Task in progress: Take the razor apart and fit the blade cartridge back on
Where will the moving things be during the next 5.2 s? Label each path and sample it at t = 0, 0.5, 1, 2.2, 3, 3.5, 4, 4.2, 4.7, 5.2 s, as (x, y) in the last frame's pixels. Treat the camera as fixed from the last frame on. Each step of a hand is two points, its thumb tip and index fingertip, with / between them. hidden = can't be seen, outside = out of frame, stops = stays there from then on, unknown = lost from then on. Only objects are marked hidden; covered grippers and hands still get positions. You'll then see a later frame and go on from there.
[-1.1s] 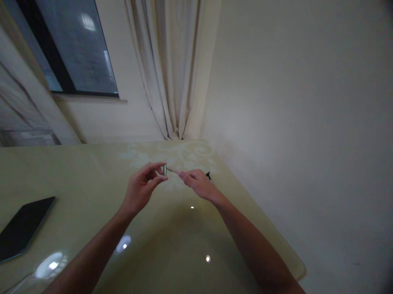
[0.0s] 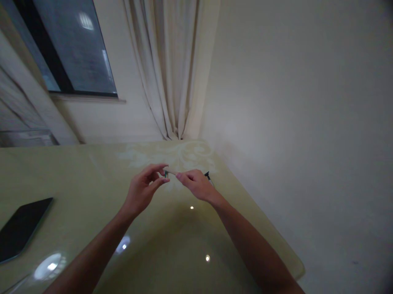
white toothbrush with dark bristles: (179, 176) (182, 172) (181, 173) (178, 176) (177, 176) (180, 172) (210, 165) (219, 169) (215, 180) (213, 180)
green razor blade cartridge: (166, 173) (166, 172) (166, 172) (164, 169) (164, 171) (163, 171) (180, 181) (195, 179) (198, 179) (198, 181)
left hand: (168, 178)/(167, 166) (168, 176)/(168, 166) (168, 176)/(167, 166) (166, 175)/(165, 164) (166, 176)/(165, 164) (165, 177)/(164, 165) (182, 186)/(180, 175) (197, 184)/(194, 176) (199, 182)/(197, 176) (202, 184)/(199, 177)
right hand: (178, 172)/(192, 183) (178, 171)/(192, 182) (178, 171)/(192, 182) (175, 174)/(191, 185) (176, 173)/(191, 185) (175, 171)/(191, 185) (211, 162)/(205, 166) (217, 170)/(212, 173) (215, 178)/(214, 182) (214, 179)/(214, 181)

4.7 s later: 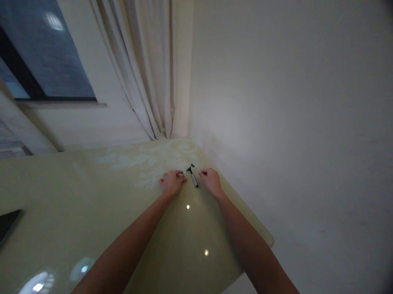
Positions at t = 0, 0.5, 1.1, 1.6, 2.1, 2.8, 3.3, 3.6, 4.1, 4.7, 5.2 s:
white toothbrush with dark bristles: (199, 174) (198, 175) (198, 174) (189, 175) (179, 175) (130, 184) (132, 182) (134, 182) (131, 186) (127, 191) (127, 191)
black and silver razor handle: (193, 178) (193, 178) (193, 178) (194, 174) (177, 175) (127, 189) (132, 192) (132, 193) (132, 195) (143, 177) (158, 160)
green razor blade cartridge: (183, 175) (184, 177) (185, 177) (185, 176) (155, 181) (125, 192) (120, 191) (120, 191) hidden hidden hidden
green razor blade cartridge: (189, 168) (189, 168) (189, 168) (189, 168) (170, 171) (122, 182) (128, 181) (128, 181) (125, 183) (135, 161) (145, 154)
left hand: (184, 178)/(182, 172) (187, 179)/(184, 173) (189, 180)/(185, 173) (189, 179)/(186, 174) (158, 183)/(157, 178) (127, 195)/(127, 189) (123, 194)/(121, 189) (124, 193)/(122, 188) (128, 184)/(126, 185) (137, 165)/(139, 161) (152, 159)/(152, 153)
right hand: (199, 172)/(198, 176) (199, 174)/(199, 175) (201, 173)/(199, 172) (195, 176)/(197, 177) (180, 179)/(180, 178) (127, 192)/(131, 189) (135, 188)/(135, 189) (130, 190)/(134, 192) (134, 190)/(132, 192) (137, 170)/(140, 172) (149, 163)/(154, 164)

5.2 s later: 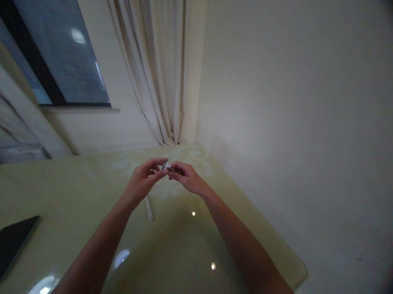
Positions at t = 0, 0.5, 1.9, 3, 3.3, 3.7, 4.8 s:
black and silver razor handle: (176, 171) (174, 174) (171, 173) (184, 166) (187, 164) (190, 164) (186, 175)
green razor blade cartridge: (165, 164) (163, 169) (163, 170) (171, 178) (191, 186) (195, 186) hidden
left hand: (169, 169)/(167, 161) (167, 176)/(168, 163) (167, 179)/(167, 163) (177, 185)/(177, 172) (194, 193)/(192, 186) (197, 189)/(194, 184) (131, 206)/(132, 201)
right hand: (166, 173)/(169, 173) (170, 169)/(169, 181) (168, 171)/(172, 182) (182, 156)/(183, 171) (184, 153)/(183, 167) (185, 154)/(184, 166) (177, 161)/(176, 174)

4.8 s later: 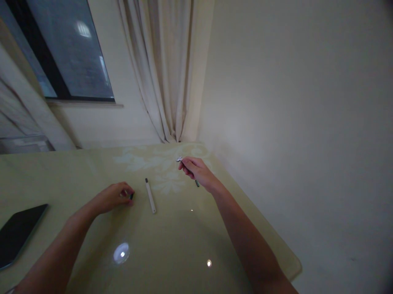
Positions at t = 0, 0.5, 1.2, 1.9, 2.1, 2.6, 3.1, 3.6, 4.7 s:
black and silver razor handle: (189, 171) (181, 167) (184, 165) (191, 169) (187, 171) (186, 170) (178, 171) stops
green razor blade cartridge: (131, 197) (168, 164) (174, 163) (174, 163) (173, 165) (168, 163) (168, 166) (168, 163) (169, 161)
left hand: (134, 199)/(135, 195) (168, 169)/(167, 159) (177, 176)/(175, 162) (169, 165)/(173, 175) (171, 168)/(170, 179) (170, 169)/(170, 162) (169, 174)/(172, 163) (170, 172)/(171, 161) (171, 176)/(171, 163)
right hand: (181, 158)/(179, 170) (175, 163)/(173, 173) (173, 167)/(172, 169) (172, 172)/(173, 169) (172, 174)/(171, 172) (180, 161)/(170, 173) (175, 169)/(171, 183) (174, 168)/(181, 182) (175, 171)/(183, 184)

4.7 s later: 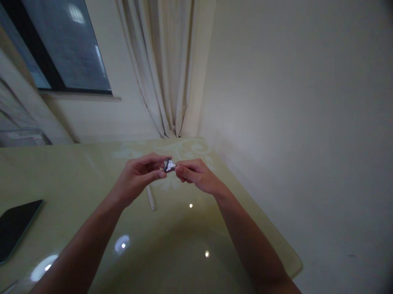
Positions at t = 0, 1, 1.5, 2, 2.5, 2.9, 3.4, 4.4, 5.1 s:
black and silver razor handle: (177, 167) (182, 169) (183, 171) (183, 169) (183, 169) (183, 169) (182, 167) (181, 166) (204, 168)
green razor blade cartridge: (166, 165) (169, 168) (168, 168) (169, 166) (169, 167) (169, 166) (168, 165) (168, 164) (194, 156)
left hand: (170, 174)/(170, 159) (169, 176)/(172, 159) (173, 178)/(172, 159) (171, 178)/(171, 157) (171, 177)/(171, 158) (171, 178)/(172, 157) (170, 173)/(171, 156) (170, 171)/(169, 157) (145, 193)/(153, 189)
right hand: (174, 168)/(183, 181) (173, 173)/(170, 179) (171, 175)/(171, 180) (172, 172)/(172, 180) (172, 172)/(174, 181) (173, 171)/(174, 180) (172, 168)/(180, 179) (171, 166)/(168, 171) (197, 162)/(196, 163)

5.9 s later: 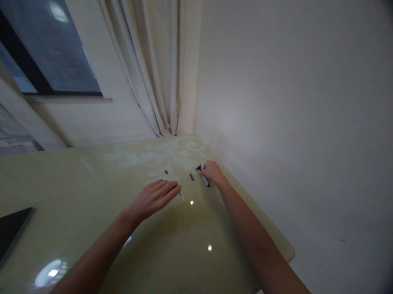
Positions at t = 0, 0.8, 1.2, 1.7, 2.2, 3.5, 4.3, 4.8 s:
white toothbrush with dark bristles: (176, 187) (198, 164) (198, 163) (197, 161) (195, 161) (183, 169) (180, 174) (169, 166)
green razor blade cartridge: (192, 176) (192, 176) (195, 181) (198, 184) (191, 183) (164, 174) (163, 172) (154, 164)
left hand: (170, 192)/(181, 190) (185, 172)/(185, 173) (187, 179)/(187, 177) (196, 186)/(197, 184) (189, 184)/(187, 184) (167, 181)/(168, 167) (172, 179)/(167, 164) (162, 169)/(157, 160)
right hand: (200, 175)/(202, 172) (191, 156)/(192, 164) (190, 154)/(191, 164) (190, 151)/(190, 162) (189, 151)/(189, 162) (169, 166)/(172, 172) (165, 169)/(167, 174) (168, 163)/(163, 166)

